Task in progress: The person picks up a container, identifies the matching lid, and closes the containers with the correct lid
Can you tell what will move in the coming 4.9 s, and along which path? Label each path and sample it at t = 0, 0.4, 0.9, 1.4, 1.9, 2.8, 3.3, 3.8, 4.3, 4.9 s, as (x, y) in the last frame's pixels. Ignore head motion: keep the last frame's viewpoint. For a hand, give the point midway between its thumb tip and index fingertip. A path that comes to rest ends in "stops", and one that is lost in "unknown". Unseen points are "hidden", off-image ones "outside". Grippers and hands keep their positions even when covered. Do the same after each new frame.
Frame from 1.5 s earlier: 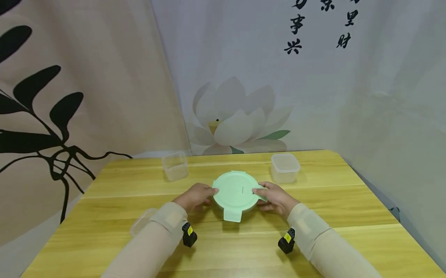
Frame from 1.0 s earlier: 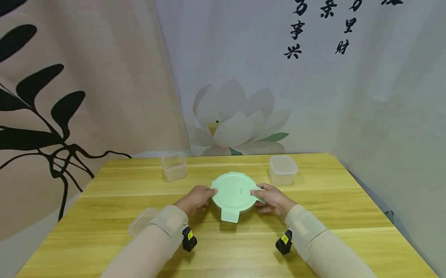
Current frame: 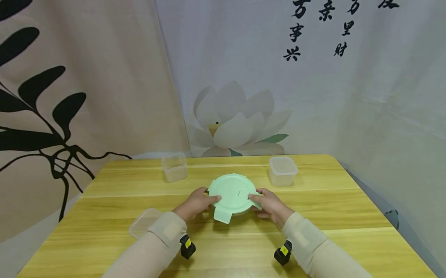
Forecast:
right hand: (247, 193) (247, 194) (243, 200) (242, 201) (244, 195) (241, 203) (247, 196) (244, 184) (241, 187) (244, 189)

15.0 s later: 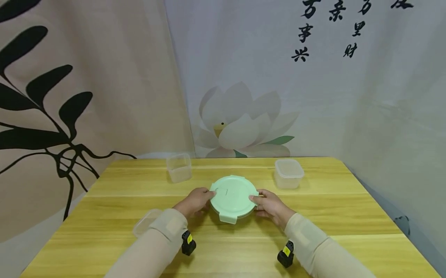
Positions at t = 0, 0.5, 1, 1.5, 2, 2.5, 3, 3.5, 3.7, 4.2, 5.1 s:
round container with mint green lid: (233, 198) (233, 198) (233, 199) (233, 199) (236, 196) (235, 187) (234, 179) (232, 176) (233, 174) (233, 173) (237, 173)
left hand: (211, 195) (210, 195) (209, 195) (211, 198) (214, 197) (213, 188) (214, 181) (213, 178) (214, 177) (215, 175) (218, 175)
right hand: (246, 194) (246, 195) (249, 196) (249, 202) (251, 199) (250, 186) (248, 178) (245, 175) stops

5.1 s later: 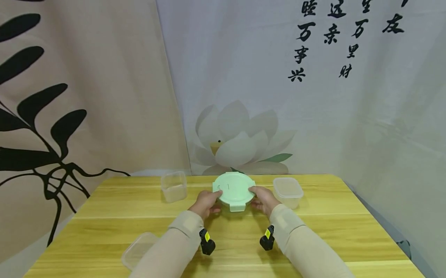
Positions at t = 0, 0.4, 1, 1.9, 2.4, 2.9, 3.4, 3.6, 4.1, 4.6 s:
left hand: (214, 193) (214, 193) (215, 194) (213, 194) (209, 196) (202, 192) (184, 188) (176, 188) (161, 188) (151, 187)
right hand: (245, 190) (245, 190) (246, 188) (249, 190) (252, 193) (253, 195) (252, 192) (251, 191) (245, 186) (231, 179)

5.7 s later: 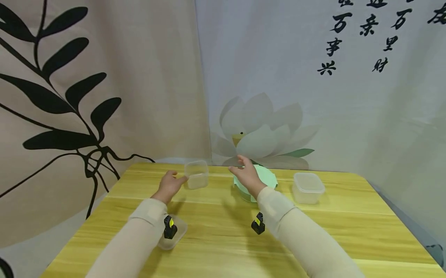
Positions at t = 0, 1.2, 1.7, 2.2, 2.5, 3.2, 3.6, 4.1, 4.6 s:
clear square lidless container: (197, 175) (197, 175) (197, 175) (197, 175) (197, 175) (199, 178) (199, 179) (199, 178) (206, 176)
left hand: (177, 175) (180, 172) (181, 172) (182, 173) (183, 175) (184, 177) (184, 177) (183, 177) (190, 176)
right hand: (229, 161) (215, 165) (212, 170) (212, 172) (210, 174) (204, 177) (205, 176) (206, 174) (214, 174)

